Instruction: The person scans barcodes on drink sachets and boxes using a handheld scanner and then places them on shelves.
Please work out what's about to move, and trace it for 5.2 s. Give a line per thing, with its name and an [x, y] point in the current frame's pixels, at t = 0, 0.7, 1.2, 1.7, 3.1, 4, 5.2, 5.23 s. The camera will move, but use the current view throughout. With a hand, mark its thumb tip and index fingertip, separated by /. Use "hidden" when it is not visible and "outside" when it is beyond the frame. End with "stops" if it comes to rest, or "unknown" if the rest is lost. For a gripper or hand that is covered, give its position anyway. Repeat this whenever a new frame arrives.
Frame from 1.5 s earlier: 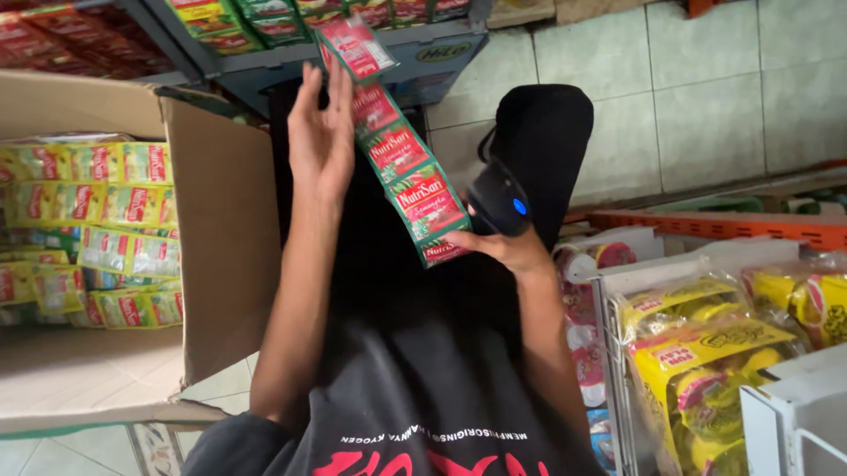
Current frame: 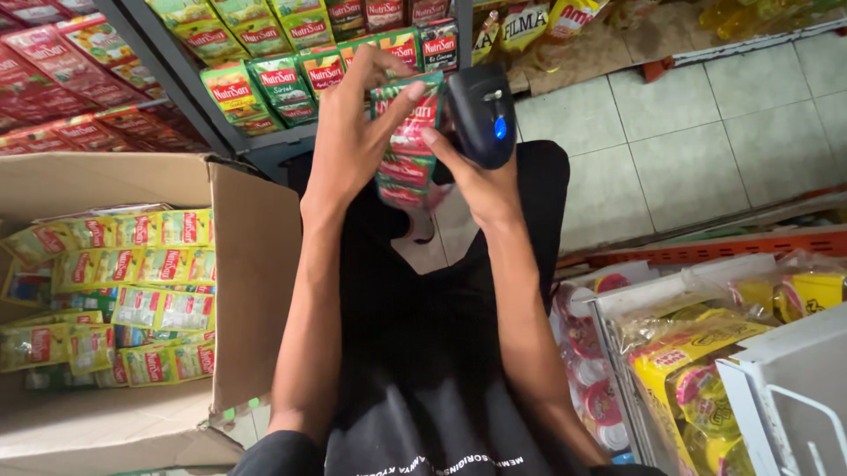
black handheld barcode scanner: [482, 116] [507, 114] [529, 110] [502, 116] [445, 158] outside outside outside
red and green NutriSari sachet strip: [408, 139] [455, 180] [445, 159] [427, 119] hidden [371, 83] outside outside
left hand: [419, 89]/[398, 84] [461, 137]/[452, 107] [453, 131]/[443, 106] [441, 102]/[408, 46] [407, 98]/[433, 51] [354, 96]/[308, 30] outside outside
right hand: [428, 136]/[447, 111] [470, 147]/[489, 119] [469, 131]/[489, 105] [442, 135]/[460, 119] [411, 179]/[438, 140] outside outside outside

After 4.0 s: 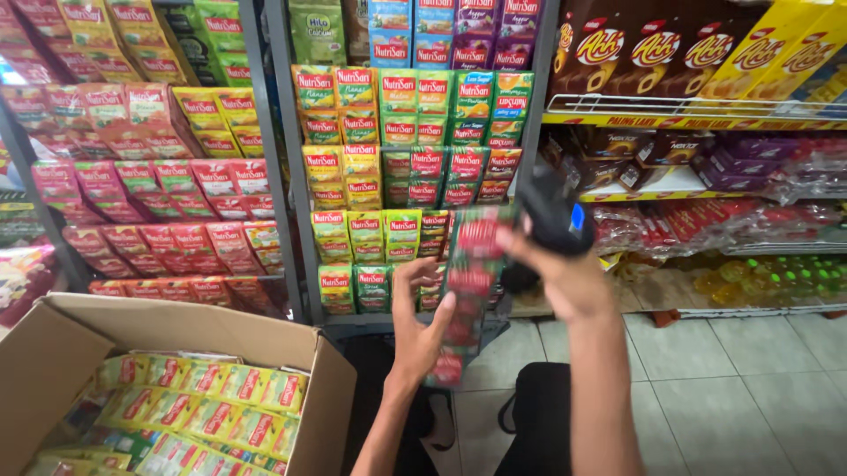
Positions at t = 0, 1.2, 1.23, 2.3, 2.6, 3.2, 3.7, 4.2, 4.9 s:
black handheld barcode scanner: [553, 218] outside outside [471, 159] [458, 162] [448, 162] [459, 159] stops
red and green NutriSari sachet strip: [468, 288] [444, 84] [442, 84] [426, 171] [426, 173] [426, 172] [427, 172] [428, 173] [431, 180]
left hand: [457, 294]/[431, 251] [437, 162]/[422, 127] [436, 162]/[418, 123] [406, 168]/[408, 139] [404, 164]/[417, 135] [408, 160]/[408, 142] [410, 161]/[394, 148] [406, 161]/[394, 138] [414, 165]/[401, 142]
right hand: [505, 241]/[523, 215] [463, 22]/[484, 1] [461, 25]/[480, 5] [465, 174]/[470, 152] [445, 174]/[456, 154] [447, 175]/[449, 143] [444, 169]/[453, 151] [447, 167]/[458, 148] [443, 166]/[454, 158]

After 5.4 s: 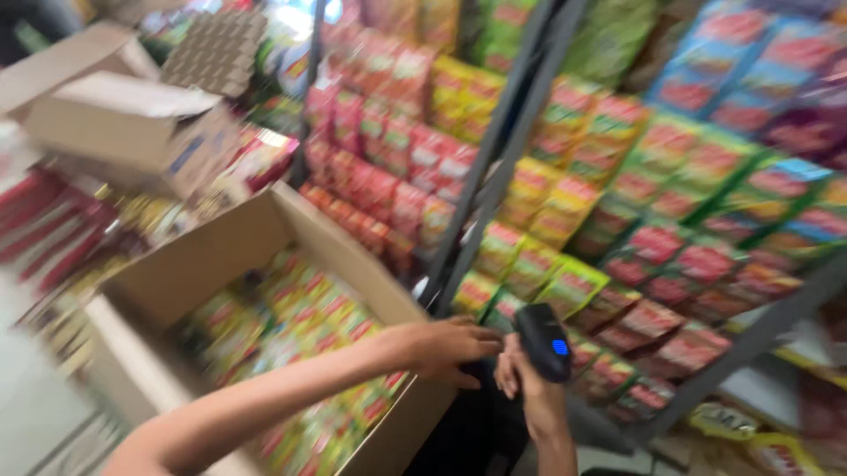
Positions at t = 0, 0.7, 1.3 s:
black handheld barcode scanner: [543, 342] [444, 428] [477, 449]
left hand: [476, 384]/[507, 345] [317, 323]/[329, 289] [312, 358]/[337, 335]
right hand: [512, 344]/[512, 362] [414, 432]/[427, 421] [433, 435]/[451, 416]

